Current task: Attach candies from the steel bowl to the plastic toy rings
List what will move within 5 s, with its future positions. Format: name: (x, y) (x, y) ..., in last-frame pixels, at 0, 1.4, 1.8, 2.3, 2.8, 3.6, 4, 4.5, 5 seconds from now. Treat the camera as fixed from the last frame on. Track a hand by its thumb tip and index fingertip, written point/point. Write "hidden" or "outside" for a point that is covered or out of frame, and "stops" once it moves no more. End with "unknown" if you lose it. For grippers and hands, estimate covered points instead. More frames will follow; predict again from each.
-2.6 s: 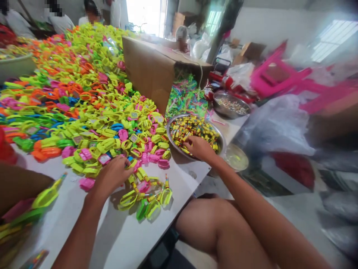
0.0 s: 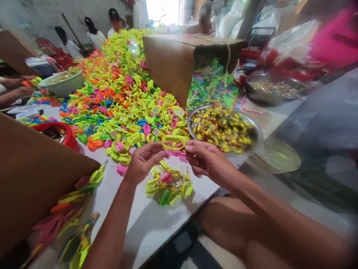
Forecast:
pink plastic toy ring: hidden (171, 162) (169, 155) (171, 153) (173, 160) (157, 180) (166, 187) stops
blue plastic toy ring: hidden hidden hidden hidden (141, 152) (147, 155) (152, 143) (172, 149) (170, 147)
left hand: (165, 151)/(166, 146) (176, 168)/(178, 159) (173, 161)/(172, 149) (169, 162)/(170, 144) (171, 167)/(176, 154) (147, 155)/(150, 153) (156, 150)/(156, 147) (173, 158)/(173, 156) (172, 160)/(176, 156)
right hand: (183, 147)/(185, 154) (213, 136)/(214, 133) (178, 165)/(174, 161) (178, 164)/(175, 152) (179, 166)/(181, 162) (166, 182)/(168, 176) (208, 141)/(210, 141) (212, 141)/(213, 138) (183, 159)/(179, 158)

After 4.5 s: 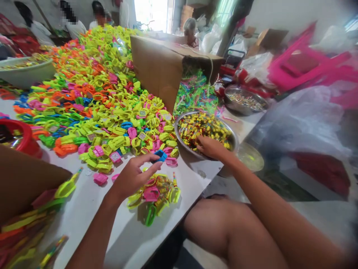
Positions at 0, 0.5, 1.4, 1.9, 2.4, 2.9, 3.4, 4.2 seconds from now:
blue plastic toy ring: (161, 155) (160, 154) (162, 159) (139, 192) (147, 183) stops
pink plastic toy ring: (116, 178) (116, 178) (116, 178) (121, 180) (133, 175) (154, 166) (164, 156) (162, 156)
left hand: (161, 165)/(161, 162) (160, 167)/(165, 163) (161, 169)/(166, 166) (115, 178)/(120, 175) unknown
right hand: (198, 146)/(198, 144) (173, 166)/(168, 165) (170, 161)/(172, 168) (151, 192)/(149, 190) (182, 150)/(184, 152) (199, 148)/(199, 147) (177, 166)/(176, 172) (175, 166)/(171, 172)

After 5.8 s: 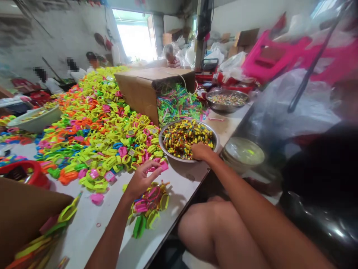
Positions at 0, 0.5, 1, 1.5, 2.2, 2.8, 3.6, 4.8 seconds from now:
pink plastic toy ring: (161, 166) (151, 161) (152, 159) (152, 160) (156, 169) (146, 188) (162, 193) (162, 193)
yellow-capped candy tube: hidden (165, 162) (164, 162) hidden hidden hidden (173, 189) (173, 189)
left hand: (161, 169)/(162, 169) (147, 168)/(148, 166) (148, 169)/(151, 167) (147, 170)/(151, 168) (137, 158)/(144, 161) (146, 164)/(145, 163) (133, 156)/(134, 158) (131, 156)/(136, 153)
right hand: (189, 155)/(191, 151) (155, 162)/(156, 165) (154, 161)/(156, 166) (153, 162)/(156, 170) (154, 169)/(159, 174) (149, 188)/(146, 183) (192, 160)/(197, 159) (143, 158)/(144, 166)

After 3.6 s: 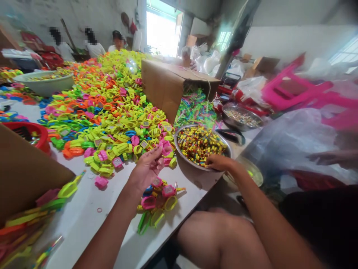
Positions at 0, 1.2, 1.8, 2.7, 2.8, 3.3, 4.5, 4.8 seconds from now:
pink plastic toy ring: (165, 148) (168, 148) (168, 147) (177, 149) (178, 155) (187, 249) (111, 230) (105, 215)
yellow-capped candy tube: hidden (179, 155) (179, 155) (192, 163) (194, 164) outside hidden hidden
bunch of toy rings with candy tubes: (39, 217) (39, 217) (39, 217) (39, 217) (39, 217) (39, 217) outside outside
left hand: (164, 149)/(161, 152) (168, 150)/(169, 148) (170, 151)/(169, 148) (180, 161)/(178, 155) (187, 167)/(183, 162) outside outside (23, 231)/(15, 223)
right hand: (204, 167)/(208, 167) (180, 155)/(175, 164) (179, 156)/(180, 169) (185, 157)/(188, 165) (197, 163)/(198, 175) outside (119, 251)/(123, 230) outside

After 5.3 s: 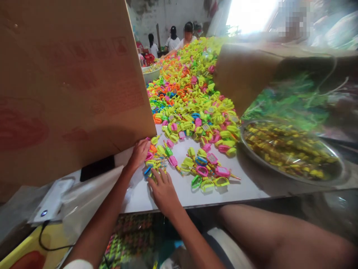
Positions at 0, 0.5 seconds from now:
bunch of toy rings with candy tubes: (156, 158) (159, 165)
right hand: (152, 188)/(147, 180) (190, 154)/(185, 154)

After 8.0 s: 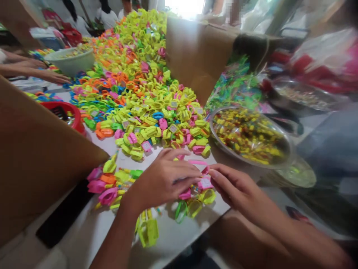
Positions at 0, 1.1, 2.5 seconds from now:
pink plastic toy ring: (197, 166) (165, 181) hidden
yellow plastic toy ring: hidden (147, 150) (208, 174)
left hand: (195, 178)/(201, 177) (151, 157)/(144, 154) (203, 168)/(204, 164)
right hand: (208, 173)/(201, 180) (245, 141)/(238, 134) (219, 172)/(217, 180)

